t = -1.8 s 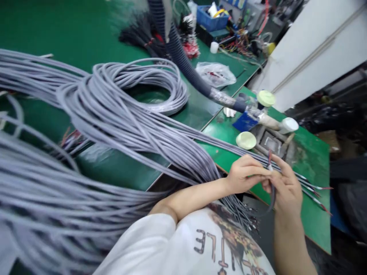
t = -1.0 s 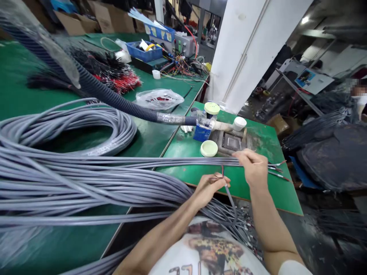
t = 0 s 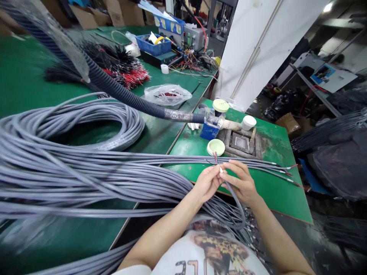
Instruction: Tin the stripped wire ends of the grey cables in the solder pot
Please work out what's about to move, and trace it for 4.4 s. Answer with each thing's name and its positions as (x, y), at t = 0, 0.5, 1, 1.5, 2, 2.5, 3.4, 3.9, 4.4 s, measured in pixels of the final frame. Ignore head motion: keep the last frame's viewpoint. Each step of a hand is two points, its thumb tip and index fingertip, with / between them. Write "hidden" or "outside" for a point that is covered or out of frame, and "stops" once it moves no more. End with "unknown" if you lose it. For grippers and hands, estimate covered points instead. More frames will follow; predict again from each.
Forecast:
grey cable with stripped wire ends: (236, 199) (263, 156) (254, 151) (260, 149) (265, 147) (259, 147) (249, 202) (252, 198) (251, 196)
left hand: (220, 166)/(226, 169) (235, 187)/(235, 176) (243, 204)/(239, 202) (240, 199)/(236, 200) (241, 200)/(238, 201) (240, 199)/(238, 200) (240, 180)/(240, 182) (234, 177)/(231, 176) (235, 176)/(232, 177)
right hand: (227, 183)/(221, 176) (237, 136)/(233, 138) (225, 134)/(224, 136) (232, 131)/(229, 134) (254, 132)/(252, 134) (251, 133)/(250, 136) (245, 188)/(241, 181) (242, 189)/(241, 194) (237, 189)/(234, 176)

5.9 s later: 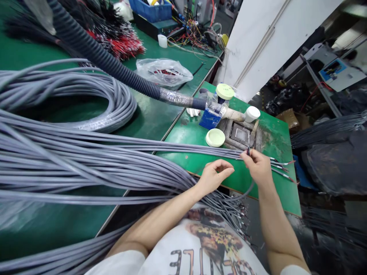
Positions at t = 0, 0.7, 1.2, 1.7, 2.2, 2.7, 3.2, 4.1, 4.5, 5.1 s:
grey cable with stripped wire ends: (252, 186) (254, 167) (257, 172) (240, 187) (237, 197) (239, 201) (257, 224) hidden hidden hidden
grey cable with stripped wire ends: hidden hidden hidden hidden hidden hidden hidden (283, 209) (253, 194) (248, 192)
left hand: (234, 170)/(232, 170) (231, 172)/(231, 175) (231, 172)/(233, 172) (226, 164)/(231, 167) (229, 170)/(239, 179) (231, 174)/(241, 188) (246, 179)/(252, 194) (249, 213)/(246, 214) (243, 178)/(239, 177) (236, 175)/(234, 173)
right hand: (242, 154)/(243, 161) (245, 137)/(247, 140) (244, 142)/(248, 151) (226, 170)/(227, 168) (231, 191)/(233, 199) (228, 197)/(232, 201) (252, 220)/(251, 228) (307, 202)/(301, 188) (246, 192)/(242, 183) (242, 190)/(238, 181)

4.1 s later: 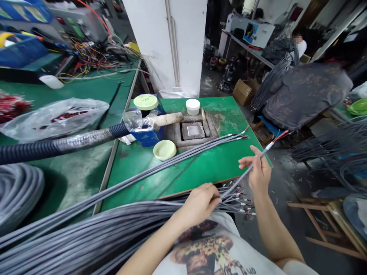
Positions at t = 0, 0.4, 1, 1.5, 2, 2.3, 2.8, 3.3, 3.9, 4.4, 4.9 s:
grey cable with stripped wire ends: (244, 175) (212, 181) (207, 182) (205, 181) (203, 184) (203, 183) (201, 182) (201, 181) (199, 181) stops
left hand: (220, 198)/(219, 200) (193, 174)/(193, 174) (185, 176)/(184, 175) (185, 173)/(185, 172) (183, 174)/(184, 174) (183, 174)/(182, 174) (184, 176)/(185, 175) (185, 176)/(183, 177) (181, 170)/(180, 171) (178, 168)/(179, 170) (178, 169)/(177, 170)
right hand: (256, 157)/(251, 148) (208, 182)/(205, 175) (203, 184)/(201, 176) (202, 184)/(198, 177) (200, 185)/(197, 179) (200, 185)/(197, 180) (200, 184)/(197, 178) (197, 182)/(192, 179) (193, 182)/(188, 181) (191, 182)/(186, 184) (190, 181)/(186, 184)

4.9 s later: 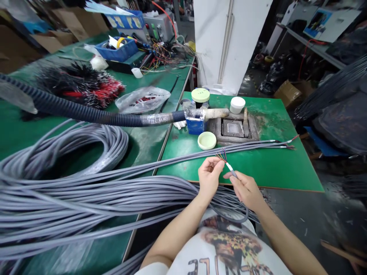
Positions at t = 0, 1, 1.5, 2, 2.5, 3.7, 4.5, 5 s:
grey cable with stripped wire ends: (237, 179) (231, 183) (232, 179) (233, 178) (230, 178) (249, 203) (246, 177) (243, 163)
left hand: (222, 162)/(220, 162) (226, 162)/(224, 164) (218, 161)/(218, 159) (217, 161)/(217, 162) (218, 161)/(218, 159) (230, 175)/(229, 179) (212, 163)/(212, 164) (218, 167)/(220, 167)
right hand: (231, 177)/(224, 178) (226, 183)/(220, 185) (227, 178)/(221, 181) (227, 177)/(221, 180) (226, 177)/(221, 179) (232, 170)/(229, 176) (221, 144)/(227, 149) (211, 135)/(213, 137)

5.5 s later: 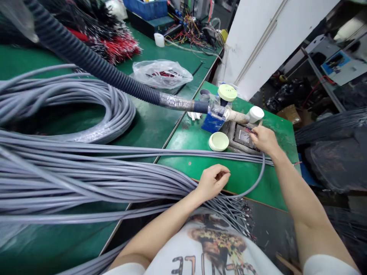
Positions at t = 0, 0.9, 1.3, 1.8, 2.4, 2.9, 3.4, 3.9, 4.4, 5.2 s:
grey cable with stripped wire ends: (262, 170) (258, 170) (251, 173) (255, 169) (259, 164) (263, 165) (260, 207) (259, 190) (248, 202) (244, 213)
left hand: (229, 174)/(230, 175) (229, 175)/(231, 176) (229, 174)/(231, 175) (229, 175)/(231, 176) (229, 175)/(230, 176) (229, 176)/(230, 176) (237, 170)/(234, 165) (231, 164)/(233, 163) (242, 175)/(243, 170) (247, 192)/(247, 191)
right hand: (251, 134)/(252, 136) (239, 135)/(242, 139) (224, 138)/(225, 141) (233, 134)/(235, 136) (253, 134)/(254, 136) (253, 133)/(257, 138) (243, 169)/(241, 172) (260, 183)/(253, 172) (247, 192)/(240, 193) (250, 165)/(245, 171)

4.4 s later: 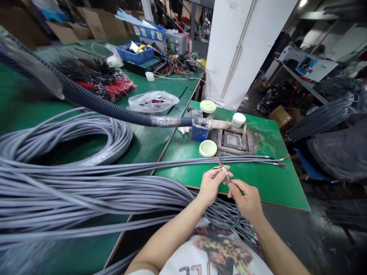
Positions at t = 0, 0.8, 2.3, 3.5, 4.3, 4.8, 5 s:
grey cable with stripped wire ends: (234, 194) (231, 204) (226, 197) (243, 147) (254, 143) stops
left hand: (225, 171)/(228, 167) (231, 185)/(234, 185) (215, 172)/(218, 173) (236, 201)/(235, 200) stops
right hand: (232, 186)/(227, 188) (229, 160)/(226, 166) (231, 178)/(224, 170) (214, 131)/(214, 133) (226, 126)/(225, 128) (242, 125)/(241, 128) (241, 126)/(241, 128)

